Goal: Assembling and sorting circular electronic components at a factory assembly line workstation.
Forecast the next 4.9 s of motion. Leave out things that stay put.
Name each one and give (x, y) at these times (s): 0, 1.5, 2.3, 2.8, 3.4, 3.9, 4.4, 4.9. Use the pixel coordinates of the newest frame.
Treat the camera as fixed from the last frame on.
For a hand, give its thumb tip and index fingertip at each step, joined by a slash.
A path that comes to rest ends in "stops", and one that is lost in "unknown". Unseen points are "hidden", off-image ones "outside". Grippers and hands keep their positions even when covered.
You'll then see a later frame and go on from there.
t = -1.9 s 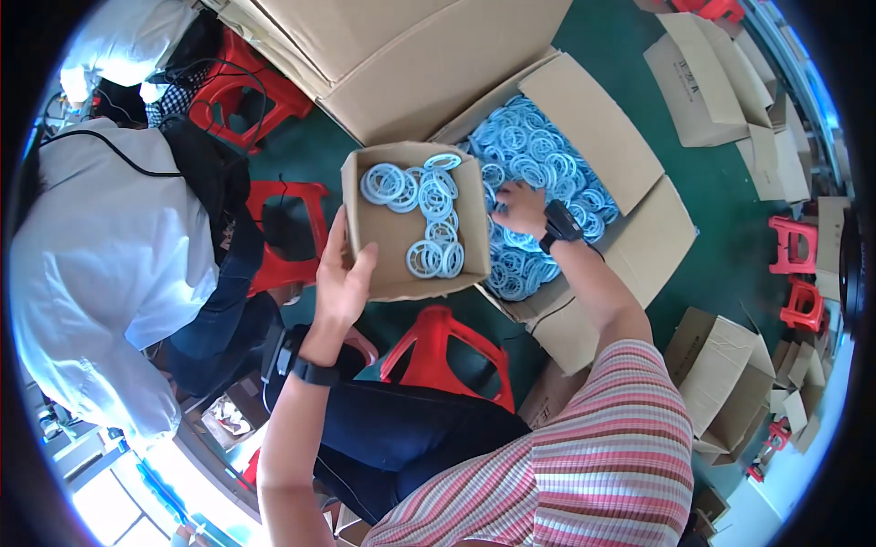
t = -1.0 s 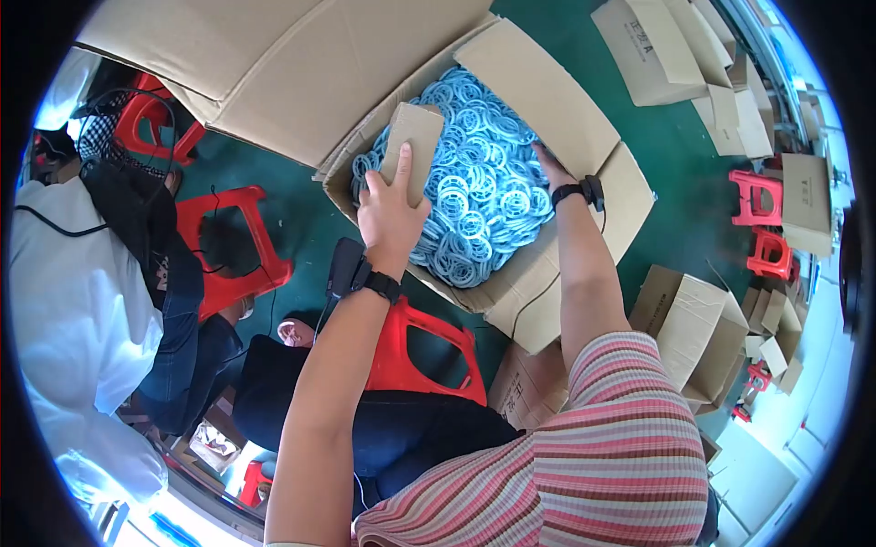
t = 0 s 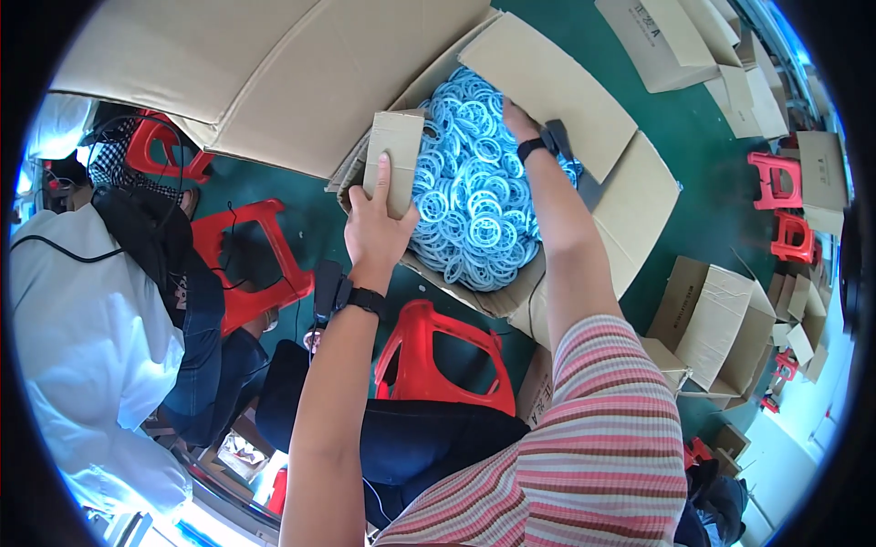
small cardboard box of light blue rings: (391, 165) (409, 168) (444, 179) (445, 170) (437, 221) (320, 493) outside outside
left hand: (412, 207)/(384, 154) (427, 222)/(377, 162) (415, 197)/(397, 178) (421, 223)/(398, 189) (405, 311)/(367, 252) (398, 527)/(325, 497) outside outside
right hand: (499, 92)/(516, 92) (442, 162)/(467, 144) (481, 220)/(523, 174) (449, 223)/(490, 173) (560, 205)/(532, 158) (392, 473)/(308, 432) (256, 542)/(225, 520) (216, 545)/(209, 541)

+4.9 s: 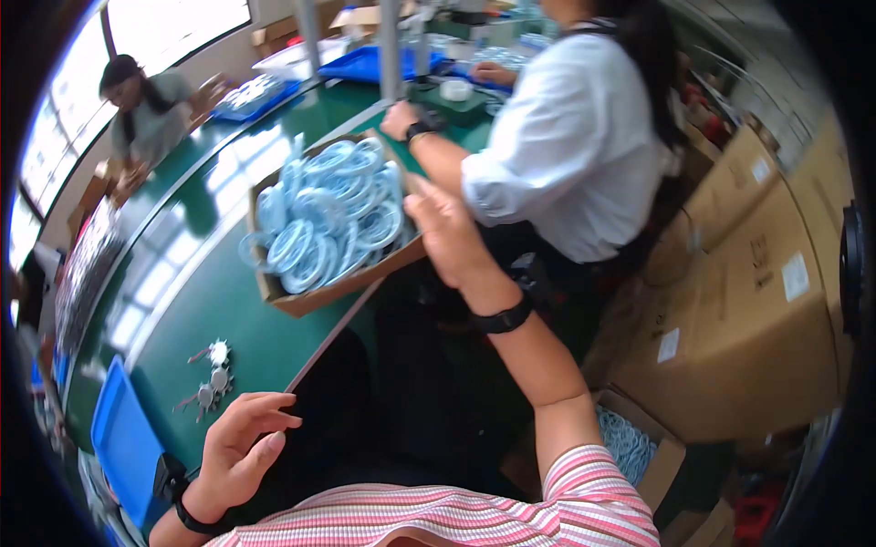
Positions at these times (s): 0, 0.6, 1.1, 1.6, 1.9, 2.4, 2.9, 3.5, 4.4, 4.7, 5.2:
small cardboard box of light blue rings: (335, 222) (241, 229) (198, 272) stops
empty blue plastic tray: (126, 440) (126, 440) (126, 440) (126, 440) (126, 440) (126, 440) (126, 440) (126, 440) (78, 291) (156, 173) (200, 172)
blue tray of cylindrical housings: (255, 98) (255, 98) (255, 98) (255, 98) (255, 98) (255, 98) (255, 98) (255, 98) (263, 99) (271, 109) (276, 108)
left hand: (279, 432)/(278, 387) (228, 453)/(210, 433) (260, 484)/(213, 455) (299, 502)/(273, 487) outside outside outside (182, 546)/(190, 546) (51, 362)/(58, 358) (110, 210)/(116, 213) (164, 190)/(169, 195)
right hand: (405, 197)/(387, 176) (292, 191)/(285, 177) (246, 208)/(249, 230) (256, 215)/(259, 230) (258, 212)/(262, 227) (259, 210)/(263, 224) (272, 201)/(275, 217) (254, 210)/(259, 223) (279, 111)/(282, 113) (304, 117)/(306, 114) (324, 112)/(322, 112)

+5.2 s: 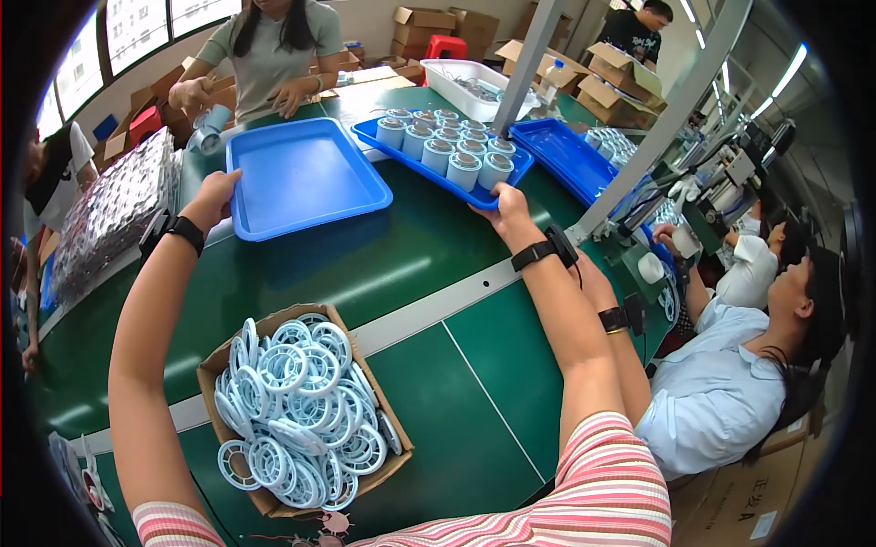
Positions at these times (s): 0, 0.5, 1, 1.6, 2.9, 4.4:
empty blue plastic tray: (304, 176) (350, 149) (365, 138) (374, 144) stops
blue tray of cylindrical housings: (442, 153) (459, 142) (462, 133) (448, 137) (150, 530) (165, 508)
left hand: (245, 168)/(248, 176) (326, 188)/(295, 152) (349, 185)/(312, 149) (206, 168)/(192, 140) unknown
right hand: (492, 187)/(485, 179) (505, 176)/(496, 170) (508, 173)/(500, 165) (504, 171)/(493, 163) (210, 516)/(213, 509) (289, 453)/(268, 450)

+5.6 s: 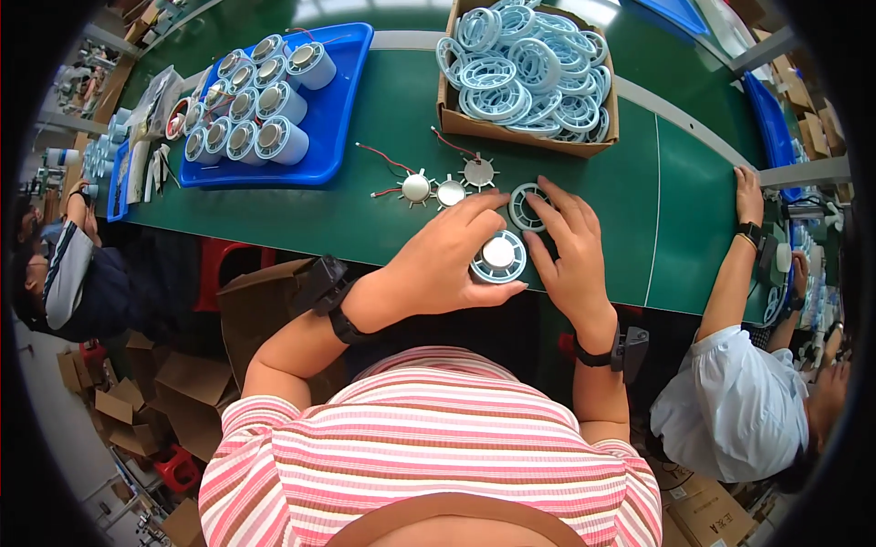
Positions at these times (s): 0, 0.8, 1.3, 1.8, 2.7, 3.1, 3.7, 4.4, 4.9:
light blue cylindrical housing with metal disc: (498, 257) (471, 235) (503, 241) (505, 247) (652, 197) (689, 186) (689, 186) (689, 186) hidden
light blue cylindrical housing with metal disc: (281, 141) (281, 141) (281, 141) (281, 141) (281, 141) (287, 140) (458, 224) (466, 216) (477, 224)
light blue spoked plastic ring: (530, 206) (536, 212) (498, 231) (501, 236) (657, 191) (697, 185) hidden hidden hidden
light blue spoked plastic ring: hidden hidden hidden hidden hidden (483, 73) (544, 202) (564, 217) (562, 225)
left hand: (511, 284)/(503, 227) (480, 271)/(482, 208) (492, 274)/(514, 215) (490, 273)/(519, 221) (287, 158)/(310, 124) (267, 159)/(292, 113) (450, 258)/(470, 204) (462, 245)/(468, 180) (470, 264)/(484, 202)
right hand: (532, 234)/(534, 200) (534, 241)/(563, 176) (505, 273)/(520, 181) (509, 277)/(509, 197) (639, 203)/(646, 162) (518, 84)/(502, 72) (537, 237)/(523, 221) (530, 232)/(548, 193) (537, 249)/(555, 211)

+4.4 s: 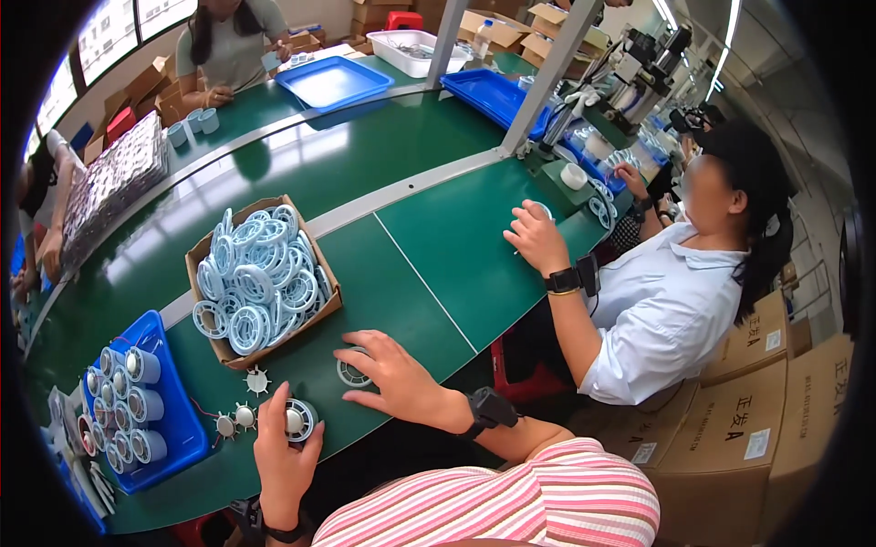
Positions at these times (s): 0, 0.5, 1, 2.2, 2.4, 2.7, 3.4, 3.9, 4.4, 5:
light blue cylindrical housing with metal disc: (294, 420) (301, 423) (302, 418) (305, 424) (359, 363) (359, 325) (359, 325) hidden hidden hidden
light blue cylindrical housing with metal disc: (145, 405) (145, 405) (145, 405) (145, 405) (145, 405) (151, 404) (290, 448) (309, 432) (325, 410) (326, 410)
light blue spoked plastic ring: (355, 368) (358, 374) (314, 412) (326, 415) (387, 343) (418, 283) hidden hidden hidden hidden
light blue spoked plastic ring: hidden hidden hidden hidden hidden hidden (339, 374) (361, 375) (335, 405) (334, 407)
left hand: (319, 431)/(285, 388) (331, 442)/(306, 394) (346, 425)/(324, 376) (323, 416)/(323, 385) (199, 402)/(183, 381) (158, 423)/(144, 387) (310, 460)/(281, 419) (335, 452)/(307, 401) (348, 427)/(322, 378) (316, 415)/(324, 384)
right hand: (354, 387)/(341, 353) (368, 394)/(354, 362) (340, 427)/(301, 374) (359, 423)/(313, 405) (404, 351)/(373, 325) (332, 294)/(318, 279) (323, 366)/(309, 352) (374, 394)/(342, 369) (340, 427)/(301, 378) (346, 425)/(309, 387)

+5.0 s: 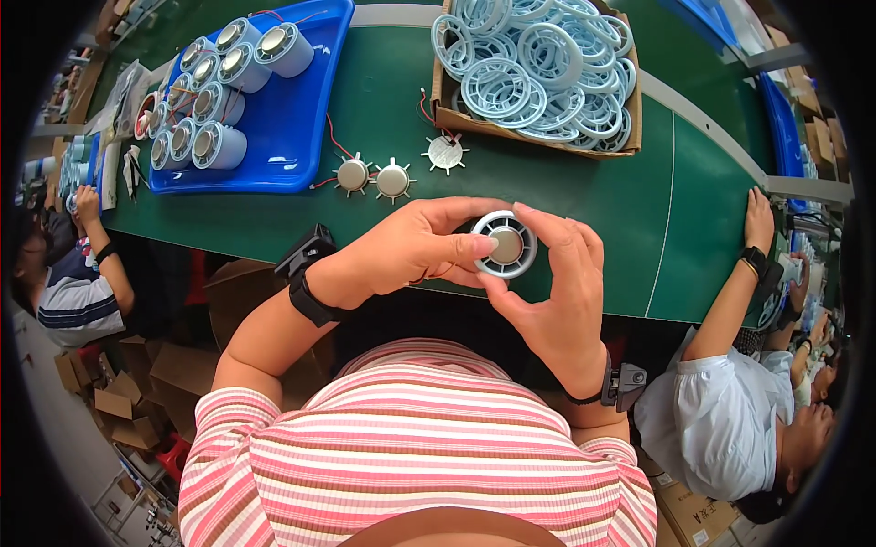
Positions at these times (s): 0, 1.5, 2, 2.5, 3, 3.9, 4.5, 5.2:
light blue cylindrical housing with metal disc: (504, 245) (704, 224) (704, 224) hidden hidden hidden hidden hidden
light blue cylindrical housing with metal disc: (218, 146) (360, 204) (459, 259) (475, 260) (504, 245) (504, 247) (694, 192) (694, 192)
light blue cylindrical housing with metal disc: (285, 49) (285, 49) (285, 49) (285, 49) (285, 49) (285, 49) (288, 54) (453, 240)
light blue spoked plastic ring: (504, 243) (714, 225) (714, 225) hidden hidden hidden hidden hidden
light blue spoked plastic ring: hidden (503, 99) (557, 204) (549, 222) (506, 242) (506, 246) (699, 190) (699, 190)
light blue spoked plastic ring: hidden hidden hidden hidden hidden hidden (514, 104) (555, 227)
left hand: (488, 241)/(508, 209) (374, 242)/(396, 179) (437, 291)/(476, 227) (460, 286)/(485, 212) (484, 273)/(506, 210) (495, 244)/(507, 212) (288, 61)/(311, 20) (455, 270)/(467, 206)
right hand: (499, 272)/(518, 210) (511, 86)/(508, 63) (547, 251)/(545, 221) (540, 251)/(558, 192) (480, 262)/(524, 214) (484, 268)/(526, 221) (605, 124)/(597, 104) (577, 214)/(574, 195)

